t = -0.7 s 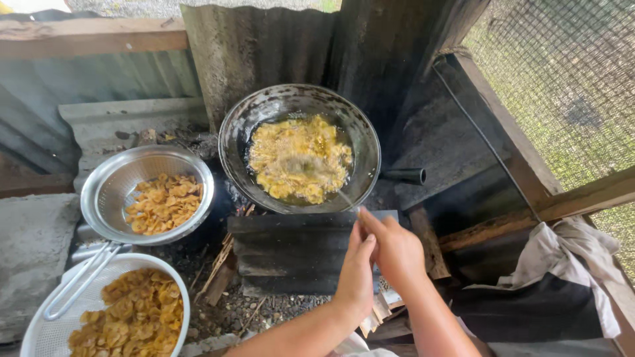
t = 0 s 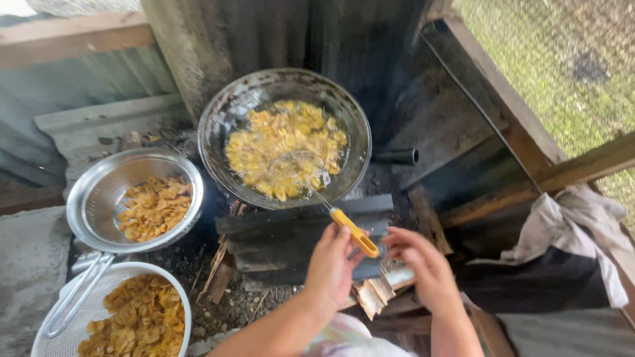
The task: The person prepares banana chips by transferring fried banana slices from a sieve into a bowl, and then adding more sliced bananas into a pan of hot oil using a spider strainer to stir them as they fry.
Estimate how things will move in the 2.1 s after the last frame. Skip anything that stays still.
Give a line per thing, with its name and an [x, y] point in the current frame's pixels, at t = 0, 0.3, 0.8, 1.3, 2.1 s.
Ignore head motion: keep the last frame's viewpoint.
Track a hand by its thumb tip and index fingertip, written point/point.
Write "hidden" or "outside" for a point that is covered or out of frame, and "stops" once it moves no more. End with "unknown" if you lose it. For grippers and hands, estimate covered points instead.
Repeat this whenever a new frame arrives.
wire spider strainer with yellow handle: [324, 201] [323, 201] [311, 199] [322, 198] [327, 200]
flat stick of firewood: hidden hidden [391, 282] [401, 280] [406, 233]
left hand: [344, 229]/[351, 223] [337, 235]/[345, 224] [326, 242]/[331, 224] [334, 241]/[340, 227] [337, 244]/[343, 229]
right hand: [402, 253]/[394, 235] [392, 294]/[397, 279] [388, 283]/[391, 278] [410, 289]/[414, 284] [438, 258]/[440, 254]

